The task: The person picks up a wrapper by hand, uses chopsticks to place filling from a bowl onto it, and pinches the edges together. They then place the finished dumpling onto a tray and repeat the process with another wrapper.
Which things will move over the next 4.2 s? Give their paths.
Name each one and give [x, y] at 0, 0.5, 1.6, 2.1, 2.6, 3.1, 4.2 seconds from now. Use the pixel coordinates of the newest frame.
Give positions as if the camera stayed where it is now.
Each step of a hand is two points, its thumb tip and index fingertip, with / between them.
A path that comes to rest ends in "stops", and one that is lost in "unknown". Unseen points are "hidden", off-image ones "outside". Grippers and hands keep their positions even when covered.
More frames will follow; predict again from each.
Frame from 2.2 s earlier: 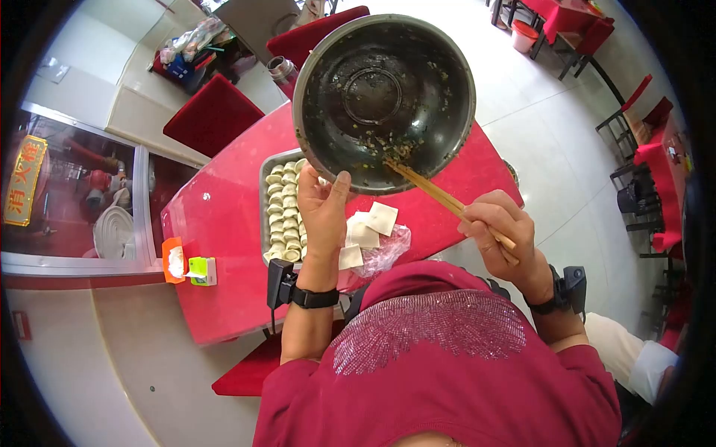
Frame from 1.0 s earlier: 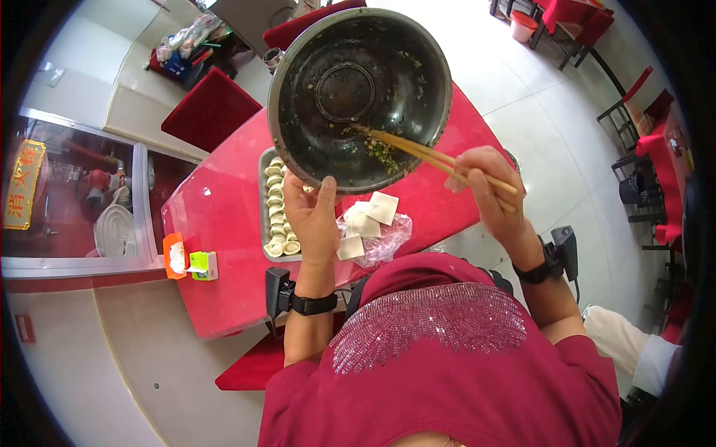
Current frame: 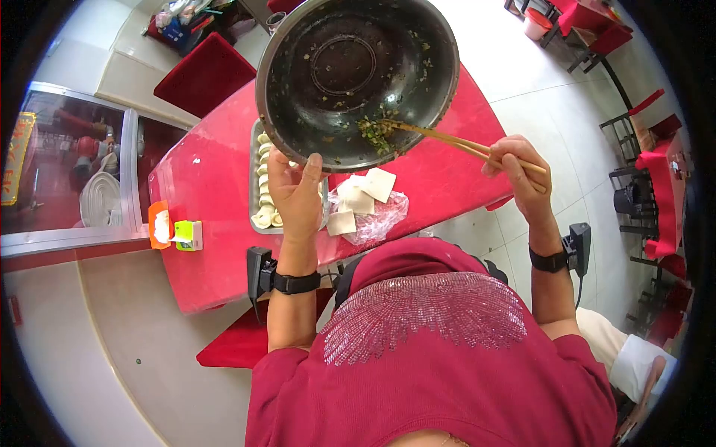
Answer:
large metal bowl: [357, 78] [342, 87] [337, 84] [341, 82] [323, 82] [332, 82] [342, 99]
pair of wooden chopsticks: [464, 145] [460, 136] [452, 153] [429, 169] [432, 143] [430, 143] [411, 150]
clump of dumpling filling: [377, 133] [368, 139] [365, 134] [367, 131] [363, 122] [358, 126] [351, 141]
left hand: [316, 157]/[303, 149] [303, 160]/[292, 152] [300, 157]/[288, 148] [312, 161]/[297, 148] [315, 162]/[301, 152] [321, 162]/[305, 151] [328, 171]/[317, 165]
right hand: [507, 152]/[495, 149] [521, 147]/[503, 143] [514, 151]/[497, 149] [481, 174]/[465, 171] [494, 152]/[476, 144] [488, 147]/[471, 144] [471, 149]/[459, 150]

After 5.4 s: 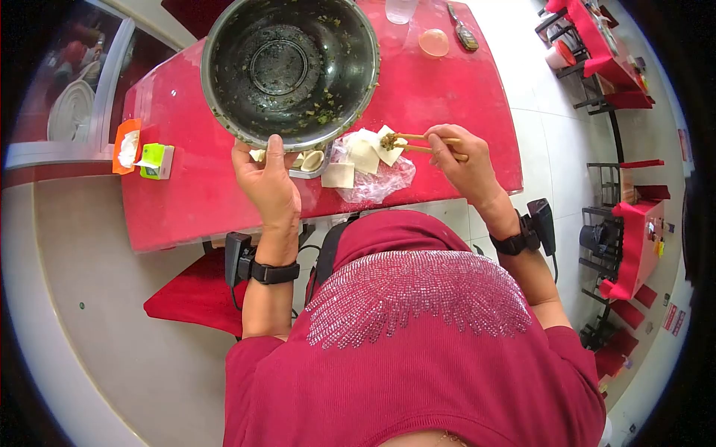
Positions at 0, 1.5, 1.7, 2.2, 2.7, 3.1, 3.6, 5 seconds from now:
large metal bowl: [291, 69] [367, 18] [387, 18] [407, 17] [408, 12] [429, 43] [435, 82] [445, 10]
pair of wooden chopsticks: [427, 144] [478, 99] [477, 107] [500, 78] [520, 87] [570, 85] [580, 111] [507, 119]
left hand: [274, 139]/[257, 131] [313, 111]/[295, 93] [321, 107]/[305, 88] [334, 102]/[317, 82] [335, 93]/[318, 77] [346, 86]/[338, 71] [347, 92]/[348, 73] [369, 77]/[356, 58]
right hand: [432, 139]/[430, 137] [536, 118]/[515, 110] [536, 122]/[519, 117] [552, 115]/[539, 112] [561, 119]/[549, 117] [598, 121]/[596, 109] [594, 126]/[594, 120] [553, 143]/[541, 134]

